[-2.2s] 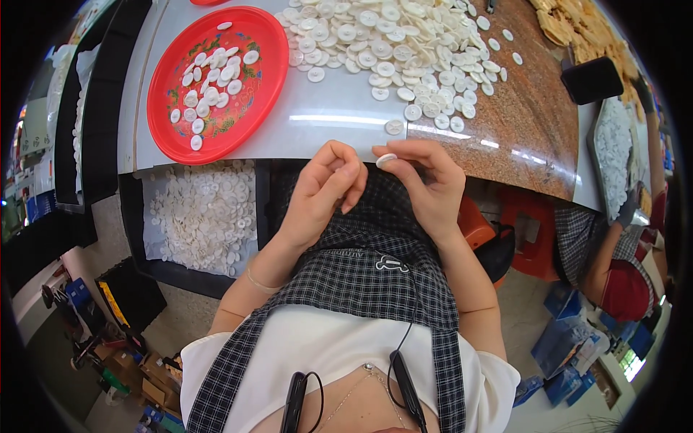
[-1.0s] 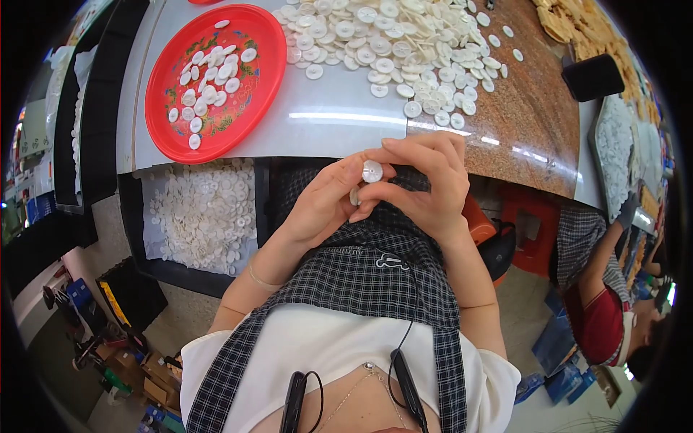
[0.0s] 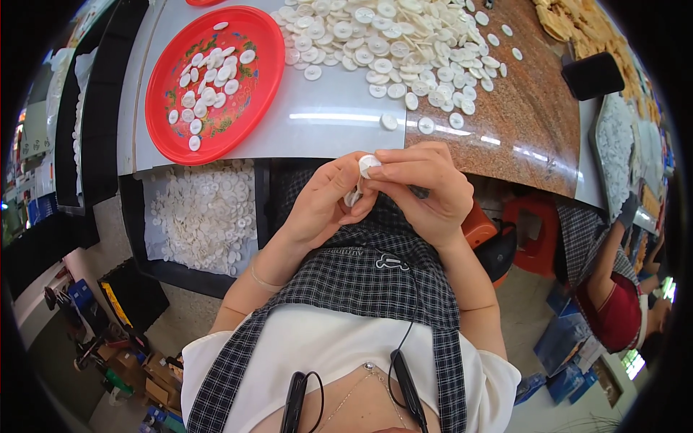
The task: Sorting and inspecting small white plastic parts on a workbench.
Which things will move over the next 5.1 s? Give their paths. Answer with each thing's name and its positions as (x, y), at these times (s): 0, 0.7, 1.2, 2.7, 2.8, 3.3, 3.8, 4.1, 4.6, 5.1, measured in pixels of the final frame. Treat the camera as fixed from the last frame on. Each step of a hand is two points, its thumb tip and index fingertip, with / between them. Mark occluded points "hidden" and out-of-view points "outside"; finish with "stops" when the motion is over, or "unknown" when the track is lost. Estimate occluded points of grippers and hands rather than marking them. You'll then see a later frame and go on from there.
white plastic disc: (389, 121) (379, 137) (372, 150) (370, 168) (370, 168) hidden hidden hidden hidden hidden
white plastic disc: (426, 126) hidden hidden hidden hidden (397, 140) (367, 161) (364, 161) (366, 165) (371, 166)
handful of white plastic discs: (352, 196) (335, 183) (323, 174) (351, 197) (350, 197) (358, 190) (342, 168) (335, 172) (333, 175) (336, 179)
left hand: (347, 159)/(382, 174) (337, 164)/(372, 155) (316, 133)/(349, 134) (350, 143)/(391, 178) (349, 144)/(390, 179) (361, 150)/(389, 166) (380, 171)/(374, 147) (380, 181)/(366, 148) (380, 185)/(371, 154) (381, 185)/(379, 151)
right hand: (377, 183)/(387, 172) (388, 136)/(389, 128) (369, 164)/(394, 125) (411, 121)/(411, 104) (410, 120)/(410, 108) (397, 147)/(408, 116) (389, 163)/(378, 149) (403, 121)/(391, 98) (409, 148)/(399, 135) (417, 148)/(407, 137)

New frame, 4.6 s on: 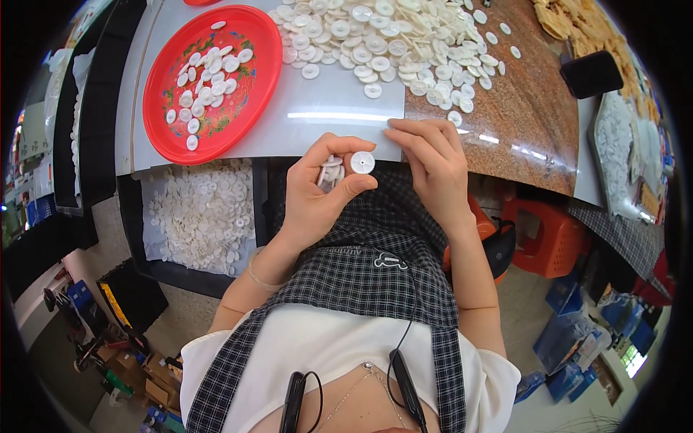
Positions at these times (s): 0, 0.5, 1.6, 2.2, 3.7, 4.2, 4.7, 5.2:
white plastic disc: hidden hidden (353, 152) (347, 148) (253, 76) stops
white plastic disc: (372, 91) (372, 91) hidden hidden (360, 146) (354, 145) (356, 164) hidden
white plastic disc: (455, 118) (455, 118) (455, 118) (455, 118) hidden (427, 134) (391, 166) (366, 163)
white plastic disc: hidden hidden hidden hidden (409, 113) (409, 113) (409, 113) (409, 132)
handful of white plastic discs: (330, 173) (333, 178) (329, 195) (326, 194) (338, 187) (337, 183) (349, 175) (331, 169)
left hand: (378, 183)/(368, 152) (378, 183)/(376, 149) (334, 145)/(378, 157) (325, 146)/(365, 145) (338, 137)/(362, 165) (333, 133)/(356, 161) (380, 176)/(387, 154) (380, 188)/(368, 151)
right hand: (407, 147)/(396, 133) (415, 146)/(405, 135) (382, 128)/(368, 97) (388, 164)/(386, 145) (424, 129)/(431, 118) (425, 140)/(433, 135) (390, 169)/(418, 144) (407, 142)/(406, 123)

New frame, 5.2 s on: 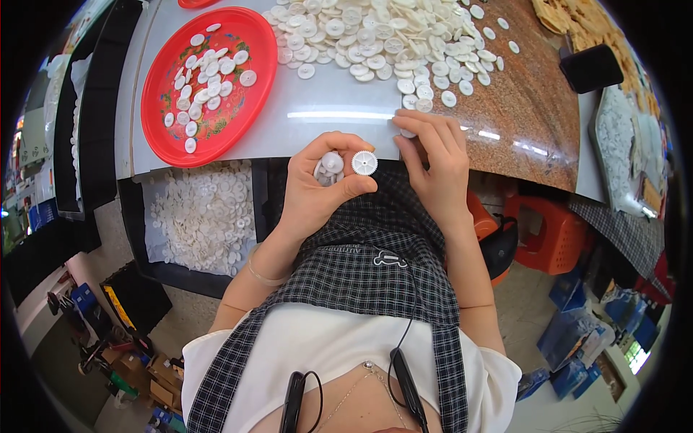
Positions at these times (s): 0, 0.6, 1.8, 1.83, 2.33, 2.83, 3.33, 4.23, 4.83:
white plastic disc: (407, 130) (394, 166) hidden hidden hidden hidden hidden hidden hidden
white plastic disc: (423, 105) (423, 105) (387, 152) (386, 158) (376, 168) (365, 166) hidden hidden hidden
white plastic disc: (410, 102) (410, 102) (410, 102) (410, 102) (403, 99) (399, 130) (393, 167) (377, 157) hidden
white plastic disc: hidden hidden hidden hidden hidden (419, 93) (419, 93) (413, 118) (395, 153)
handful of white plastic discs: (328, 169) (362, 193) (358, 191) (358, 192) (353, 197) (350, 187) (366, 197) (356, 189) (363, 185)
left hand: (378, 187)/(366, 149) (369, 152)/(394, 164) (360, 147)/(389, 171) (360, 147)/(390, 172) (353, 144)/(389, 185) (353, 142)/(383, 171) (372, 155)/(403, 171) (354, 142)/(395, 164) (367, 142)/(394, 161)
right hand: (405, 139)/(403, 120) (384, 186)/(433, 127) (405, 142)/(404, 127) (402, 147)/(401, 129) (411, 132)/(409, 110) (400, 164)/(400, 143) (404, 150)/(407, 123) (415, 131)/(419, 119) (392, 169)/(426, 97)

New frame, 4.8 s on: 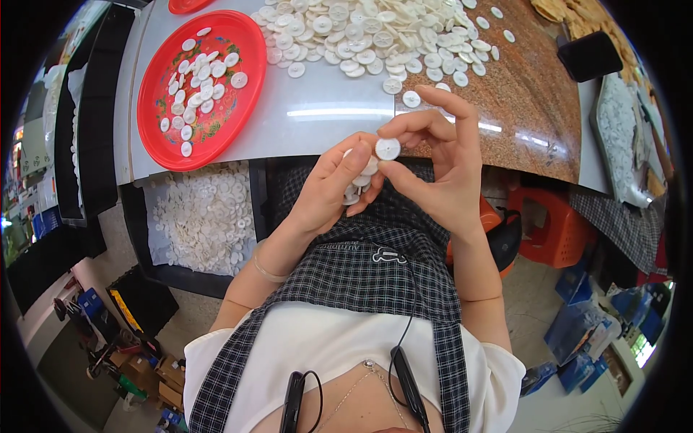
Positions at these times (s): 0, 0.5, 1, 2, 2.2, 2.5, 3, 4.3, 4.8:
white plastic disc: (388, 148) (372, 155) hidden hidden hidden hidden hidden hidden hidden
white plastic disc: (412, 99) (412, 99) (403, 122) (378, 150) (373, 156) (316, 122) hidden hidden hidden
white plastic disc: hidden hidden hidden hidden (406, 110) hidden hidden (293, 168) hidden
handful of white plastic discs: (358, 182) (350, 188) (343, 180) (345, 169) (346, 167) (292, 141) (305, 166) (285, 187) hidden
left hand: (360, 138)/(389, 156) (348, 142)/(393, 156) (340, 136)/(361, 161) unknown
right hand: (386, 165)/(418, 90) (407, 122)/(416, 97) (400, 128)/(415, 100) (408, 109)/(394, 86) (405, 110)/(396, 92) (413, 123)/(402, 111) (363, 153)/(364, 133) (402, 147)/(412, 129) (397, 103)/(402, 89)

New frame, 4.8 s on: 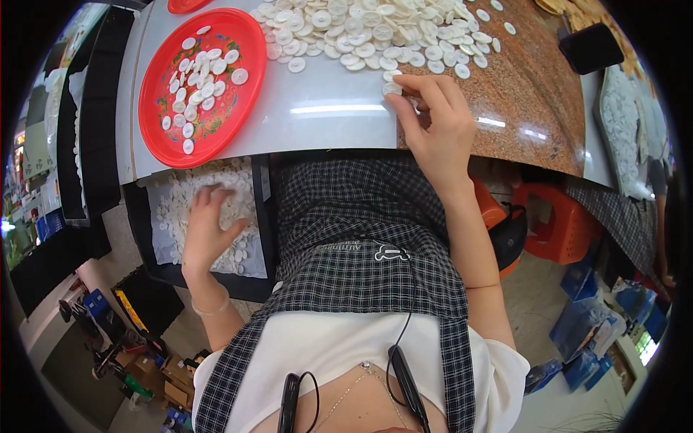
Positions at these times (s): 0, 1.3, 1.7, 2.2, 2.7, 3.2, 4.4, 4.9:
white plastic disc: (392, 90) (369, 154) (373, 154) (365, 149) (348, 147) hidden hidden hidden
white plastic disc: hidden (406, 109) (406, 126) (406, 148) (377, 151) (347, 138) hidden hidden
white plastic disc: hidden (399, 94) (399, 94) (399, 94) (399, 94) (400, 126) (366, 148) (292, 101)
white plastic disc: hidden (381, 92) (381, 92) (381, 92) (381, 92) (381, 92) hidden (399, 144)
left hand: (240, 215)/(233, 195) (384, 180)/(368, 139) (388, 180)/(373, 139) (389, 170)/(371, 133) (385, 171)/(378, 139) (366, 158)/(357, 128) (375, 168)/(373, 131) (300, 118)/(282, 84)
right hand: (398, 97)/(403, 84) (409, 101)/(417, 80) (408, 149)/(412, 127) (409, 143)/(422, 128) (406, 123)/(415, 107) (398, 154)/(403, 138) (402, 156)/(407, 144) (402, 154)/(408, 143)

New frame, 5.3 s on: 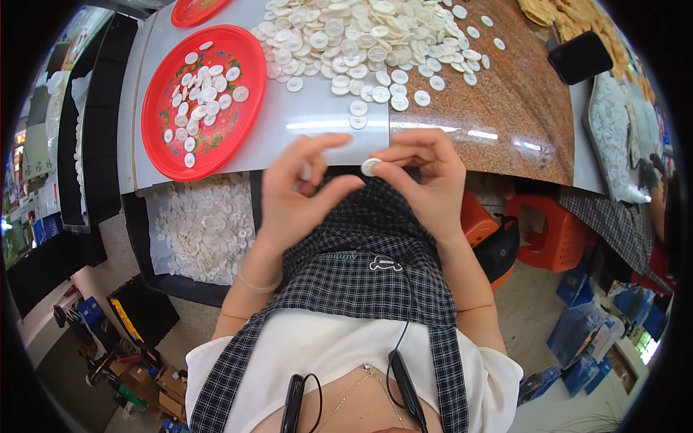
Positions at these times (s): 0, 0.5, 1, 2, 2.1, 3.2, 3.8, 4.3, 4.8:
white plastic disc: (371, 167) (347, 168) (321, 161) hidden hidden hidden hidden hidden hidden
white plastic disc: (358, 121) (358, 121) (375, 155) (346, 165) (348, 165) hidden hidden hidden hidden
white plastic disc: (358, 108) (358, 108) (358, 108) (382, 155) (383, 155) (354, 164) (328, 145) hidden hidden
white plastic disc: (422, 97) (422, 97) (422, 97) (422, 97) (422, 97) (419, 120) (419, 158) (380, 169) (365, 172)
white plastic disc: (400, 103) (400, 103) (400, 103) (400, 103) (400, 103) (400, 103) (400, 103) (400, 103) (401, 136)
left hand: (351, 178)/(339, 137) (365, 189)/(358, 153) (347, 179)/(337, 146) (363, 185)/(353, 153) (363, 186)/(353, 154) (361, 181)/(366, 153) (335, 159)/(340, 130) (377, 189)/(368, 142) (377, 195)/(375, 156)
right hand: (380, 167)/(395, 141) (368, 153)/(365, 136) (383, 161)/(388, 151) (387, 168)/(390, 155) (387, 167)/(392, 154) (409, 146)/(415, 124) (421, 169)/(422, 162) (389, 173)/(409, 138) (395, 167)/(393, 142)

